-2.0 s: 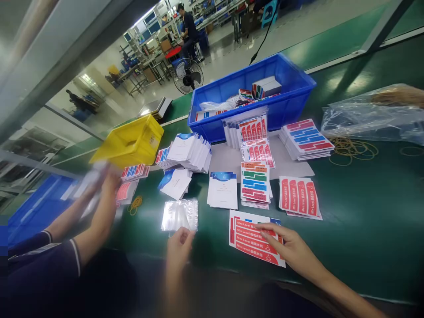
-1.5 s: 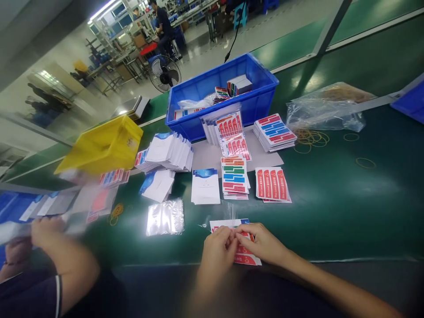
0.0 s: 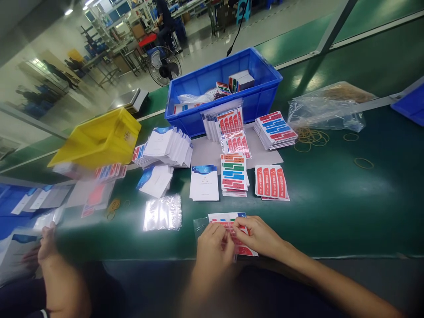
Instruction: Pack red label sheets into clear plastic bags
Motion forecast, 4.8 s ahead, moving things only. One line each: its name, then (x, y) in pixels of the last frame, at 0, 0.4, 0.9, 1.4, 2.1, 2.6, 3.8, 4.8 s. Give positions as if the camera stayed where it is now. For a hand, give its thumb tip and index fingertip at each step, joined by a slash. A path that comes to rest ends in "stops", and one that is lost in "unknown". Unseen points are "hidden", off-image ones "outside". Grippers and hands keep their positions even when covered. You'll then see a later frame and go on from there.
set of red label sheets and leaflet: (234, 235) (257, 220) (268, 243) (277, 244) (274, 244) (274, 244) (257, 232) (250, 233)
clear plastic bag: (207, 230) (204, 225) (215, 230) (220, 233) (221, 230) (221, 227) (220, 222) (226, 222)
left hand: (226, 233)/(227, 245) (208, 227)/(210, 239) (236, 230)/(240, 238) (238, 229)/(244, 237) (241, 226)/(246, 234) (246, 228)/(250, 234) (238, 227)/(243, 233) (232, 225)/(236, 233)
right hand: (235, 227)/(238, 238) (264, 216)/(257, 216) (272, 235)/(262, 233) (281, 234)/(271, 232) (279, 236)/(269, 234) (279, 237)/(268, 235) (269, 219)/(264, 198) (262, 218)/(252, 200)

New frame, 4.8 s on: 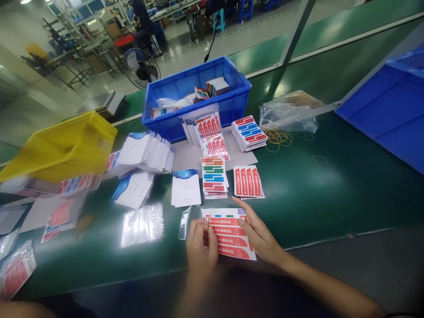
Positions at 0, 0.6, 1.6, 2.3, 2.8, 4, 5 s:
set of red label sheets and leaflet: (229, 234) (208, 237) (220, 224) (219, 227) (215, 142) (206, 127) (203, 127)
clear plastic bag: (205, 226) (207, 234) (220, 223) (218, 226) (214, 141) (204, 124) (202, 124)
pile of bagged red label sheets: (215, 148) (215, 148) (215, 148) (215, 148) (215, 148) (204, 127) (201, 126)
left hand: (211, 229)/(216, 237) (203, 232)/(207, 247) (204, 229)/(208, 233) (218, 233)/(225, 233) (169, 207)/(173, 211) (208, 140)/(186, 127) unknown
right hand: (238, 218)/(230, 201) (228, 236)/(228, 198) (239, 222)/(235, 225) (226, 229)/(220, 235) (221, 145)/(223, 143) (211, 138)/(218, 120) (213, 148)/(208, 122)

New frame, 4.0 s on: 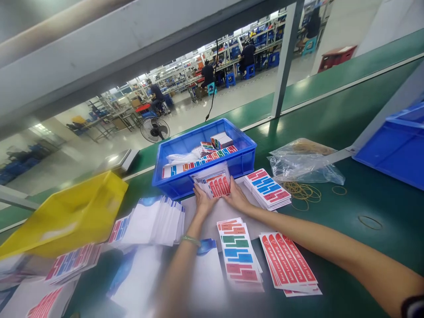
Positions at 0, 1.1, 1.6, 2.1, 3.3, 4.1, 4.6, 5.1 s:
white and blue leaflet: (207, 276) (207, 276) (207, 276) (201, 270) (202, 288) (217, 311) (222, 313) (226, 309)
multicolour label sheet: (237, 251) (237, 251) (237, 251) (237, 251) (233, 254) (219, 311) (224, 311) (228, 307)
red label sheet: (287, 259) (287, 259) (287, 259) (287, 259) (287, 259) (280, 262) (285, 259) (284, 316)
right hand: (223, 195)/(227, 175) (239, 250)/(227, 211) (231, 302)/(209, 268) outside/(193, 295) (239, 231)/(246, 236) (282, 292)/(272, 258) (277, 264)/(268, 230) (265, 279)/(275, 294)

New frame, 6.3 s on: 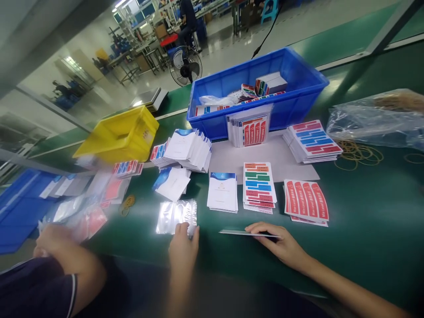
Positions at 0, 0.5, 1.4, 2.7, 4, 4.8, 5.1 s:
white and blue leaflet: (250, 234) (250, 235) (249, 245) (265, 239) (298, 264) (295, 262) (294, 262)
multicolour label sheet: (248, 234) (243, 235) (245, 245) (259, 237) (292, 259) stops
red label sheet: (250, 235) (248, 240) (251, 251) (264, 241) (295, 264) (292, 264) (291, 263)
clear plastic bag: (177, 216) (178, 219) (241, 225) (219, 240) (247, 234) stops
left hand: (194, 227)/(191, 227) (191, 232)/(192, 238) (253, 250)/(250, 259) (213, 243)/(213, 258) (254, 241)/(258, 252) stops
right hand: (255, 235)/(249, 235) (255, 234)/(249, 226) (256, 243)/(259, 258) (274, 243)/(268, 231) (302, 256)/(284, 249) (300, 258)/(283, 251) (298, 260)/(284, 253)

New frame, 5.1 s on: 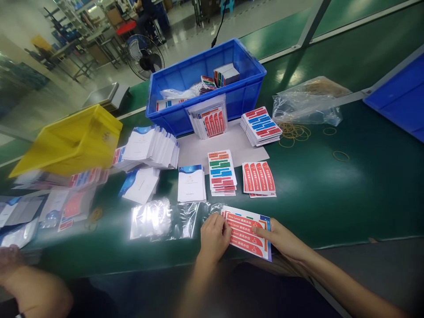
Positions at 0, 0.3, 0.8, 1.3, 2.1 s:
white and blue leaflet: (248, 232) (247, 232) (235, 228) (214, 225) (219, 219)
multicolour label sheet: (246, 231) (244, 230) (232, 226) (214, 225) (219, 219)
red label sheet: (245, 234) (243, 234) (232, 230) (212, 226) (220, 223)
left hand: (222, 221)/(225, 229) (224, 223)/(228, 231) (224, 225)/(226, 235) (205, 222)/(208, 238) (205, 217)/(207, 213)
right hand: (250, 230)/(243, 227) (249, 227)/(241, 227) (246, 222)/(232, 212) (238, 216)/(229, 194) (234, 217)/(231, 217)

